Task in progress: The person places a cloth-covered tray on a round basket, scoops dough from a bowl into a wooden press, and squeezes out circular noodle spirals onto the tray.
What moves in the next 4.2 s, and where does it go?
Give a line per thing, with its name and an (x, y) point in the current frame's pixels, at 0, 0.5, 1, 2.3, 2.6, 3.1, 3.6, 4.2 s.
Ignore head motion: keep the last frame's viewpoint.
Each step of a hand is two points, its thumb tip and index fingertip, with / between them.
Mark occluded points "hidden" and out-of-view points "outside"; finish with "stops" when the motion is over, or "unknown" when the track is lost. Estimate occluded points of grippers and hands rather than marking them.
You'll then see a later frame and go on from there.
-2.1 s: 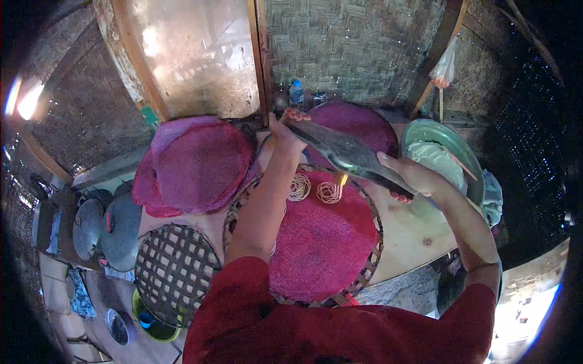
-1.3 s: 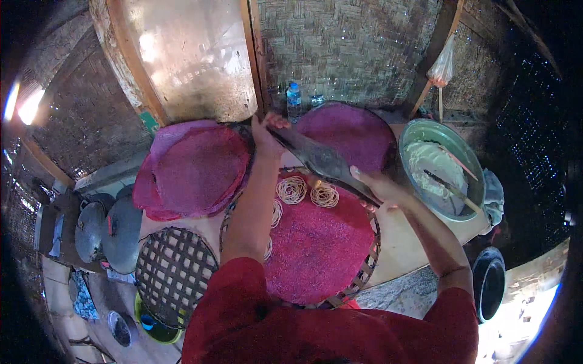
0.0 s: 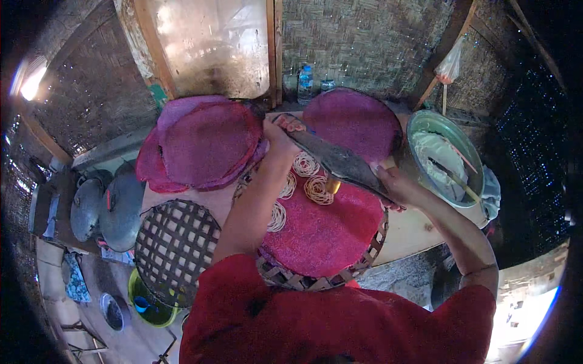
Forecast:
wooden press half with brass cylinder: (336, 177) (340, 173) hidden (395, 193) (428, 132) (343, 168) (160, 233) (447, 132)
wooden press half with white plunger: (341, 163) (346, 156) (308, 135) (495, 195) (486, 136) (384, 166) (249, 259) (414, 110)
long dough knife: (454, 179) (454, 179) (454, 179) (454, 179) (454, 179) (465, 164) (454, 149) (498, 166)
left hand: (266, 114)/(278, 122) (274, 110)/(280, 121) (211, 90)/(223, 103) (393, 198)/(399, 187) (452, 131)/(447, 111) (364, 143)/(343, 117) (205, 236)/(200, 228) (446, 137)/(446, 121)
right hand: (373, 164)/(373, 185) (377, 157)/(352, 173) (323, 181)/(320, 166) (515, 129)/(514, 111) (512, 141)/(505, 137) (465, 169)/(466, 162) (454, 156)/(448, 150) (498, 169)/(492, 164)

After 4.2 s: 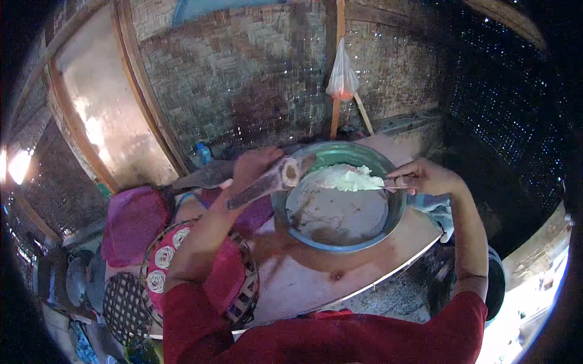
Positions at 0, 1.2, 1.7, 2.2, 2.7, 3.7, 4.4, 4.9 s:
wooden press half with brass cylinder: (287, 173) (305, 134) (305, 151) (295, 130) (290, 133) (236, 222) (178, 296) (164, 290)
wooden press half with white plunger: (219, 173) (238, 172) (236, 178) (235, 179) (227, 181) (205, 267) (236, 251) (165, 264)
long dough knife: (383, 185) (381, 159) (372, 172) (343, 179) (345, 176) (354, 215) stops
left hand: (287, 180)/(281, 161) (312, 141)/(307, 130) (312, 157)/(309, 146) (304, 139)/(302, 129) (297, 140)/(290, 130) (211, 270)/(207, 256) (127, 288)/(133, 251) (130, 236)/(137, 231)
right hand: (399, 184)/(387, 180) (405, 180)/(399, 167) (394, 186)/(385, 172) (358, 199)/(349, 180) (359, 196)/(349, 184) (223, 260)/(220, 212) (256, 281)/(249, 301) (174, 276)/(188, 297)

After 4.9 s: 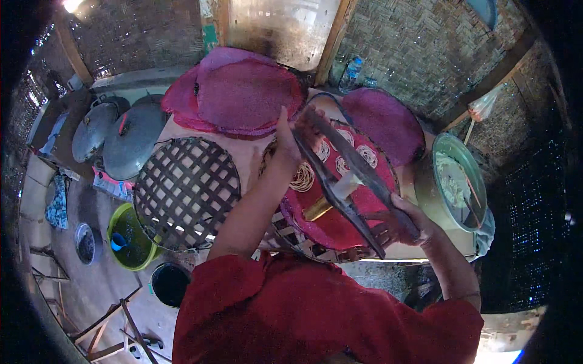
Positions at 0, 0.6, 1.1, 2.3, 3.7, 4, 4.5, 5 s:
wooden press half with brass cylinder: (334, 198) (347, 193) (343, 197) (352, 156) (373, 220) (367, 210) (355, 207) (389, 207)
wooden press half with white plunger: (363, 170) (373, 166) (364, 175) (367, 140) (388, 205) (381, 194) (370, 197) (401, 196)
left hand: (285, 105)/(310, 106) (271, 91)/(299, 91) (280, 103)/(304, 106) (283, 71)/(307, 74) (316, 120)/(334, 131) (316, 105)/(333, 118) (317, 109)/(331, 127) (351, 120)/(366, 132)
right hand: (397, 194)/(364, 217) (415, 197)/(394, 213) (398, 205)/(385, 226) (397, 165)/(390, 179) (423, 229)/(411, 258) (415, 224)/(404, 249) (397, 224)/(385, 241) (428, 214)/(417, 241)

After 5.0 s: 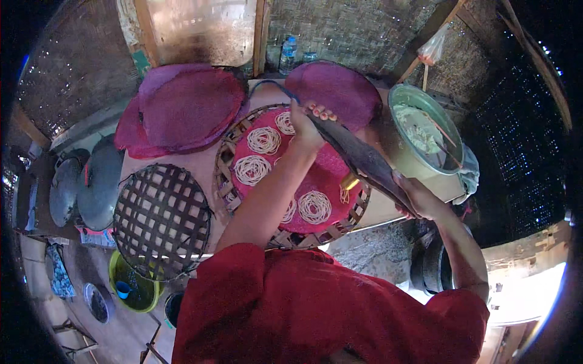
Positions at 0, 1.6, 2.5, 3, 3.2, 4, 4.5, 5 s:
wooden press half with brass cylinder: (355, 175) (324, 221) (401, 100) (461, 74) (412, 50) (421, 103) (453, 111) (449, 93)
wooden press half with white plunger: (364, 160) (352, 182) (484, 131) (461, 98) (411, 95) (393, 80) (425, 89) (421, 83)
long dough knife: (446, 150) (446, 150) (446, 150) (443, 148) (440, 146) (458, 147) (470, 122) (478, 121)
left hand: (292, 100)/(310, 107) (358, 204)/(355, 187) (412, 120)/(411, 110) (460, 77)/(454, 60) (415, 54)/(400, 40) (416, 102)/(418, 86) (453, 116)/(452, 102) (451, 101)/(450, 89)
right hand: (398, 170)/(396, 200) (416, 181)/(408, 173) (501, 110)/(501, 103) (441, 147)/(443, 140) (443, 157)/(444, 150) (464, 153)/(457, 149) (477, 135)/(472, 122) (489, 139)/(486, 125)

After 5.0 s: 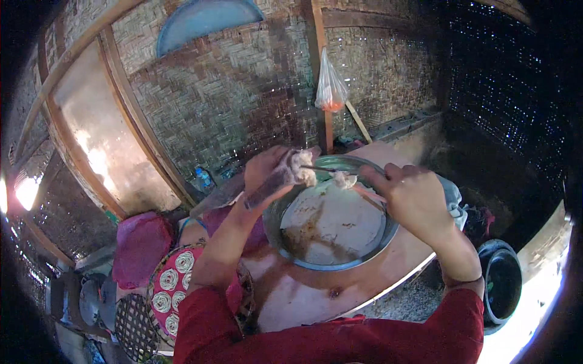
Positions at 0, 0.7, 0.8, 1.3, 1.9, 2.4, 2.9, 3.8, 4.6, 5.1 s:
wooden press half with brass cylinder: (296, 166) (324, 181) (319, 178) (310, 150) (186, 186) (245, 245) (226, 309) (204, 276) (180, 270) (198, 272)
wooden press half with white plunger: (228, 194) (250, 188) (246, 189) (245, 191) (264, 240) (208, 288) (219, 282) (200, 252) (177, 248) (194, 253)
long dough knife: (351, 175) (351, 188) (347, 191) (348, 179) (361, 218) stops
left hand: (304, 172)/(297, 158) (324, 178)/(318, 168) (320, 176)/(317, 167) (321, 161)/(315, 146) (199, 183)/(202, 176) (207, 287)/(211, 274) (248, 320)/(249, 308) (154, 238)/(166, 227) (136, 235)/(139, 227) (152, 241)/(157, 237)
right hand: (387, 190)/(368, 171) (378, 200)/(364, 185) (379, 204)/(362, 187) (362, 196)/(356, 185) (311, 229)/(284, 239) (240, 267)/(246, 235) (227, 314)/(222, 267) (218, 254)/(230, 279) (191, 257)/(206, 271) (210, 262)/(228, 275)

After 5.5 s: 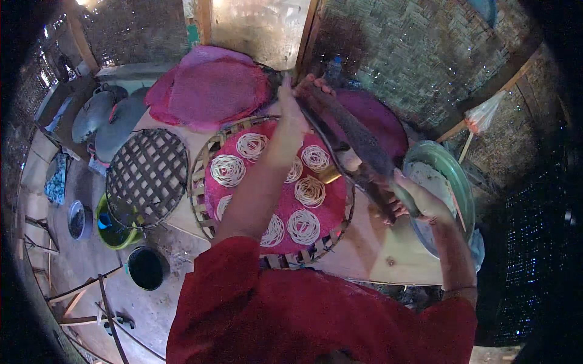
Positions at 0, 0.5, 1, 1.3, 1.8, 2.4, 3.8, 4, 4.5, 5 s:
wooden press half with brass cylinder: (342, 167) (354, 169) (354, 168) (346, 166) (350, 202) (355, 194) (287, 188) (296, 185) (296, 189) (253, 174)
wooden press half with white plunger: (366, 147) (374, 152) (371, 150) (357, 151) (368, 189) (370, 181) (303, 173) (308, 166) (308, 172) (268, 138)
left hand: (282, 75)/(309, 80) (294, 80)/(316, 86) (292, 81)/(314, 87) (290, 90)/(309, 97) (302, 111)/(321, 121) (302, 97)/(316, 108) (218, 100)/(232, 110) (223, 100)/(236, 110) (221, 112)/(235, 121) (132, 77)/(162, 65)
right hand: (398, 169)/(376, 192) (405, 172)/(395, 204) (402, 175)/(395, 202) (387, 171)/(379, 194) (400, 202)/(384, 233) (401, 207)/(393, 235) (346, 182)/(343, 215) (349, 179)/(349, 206) (345, 181)/(349, 210) (337, 202)/(334, 199)

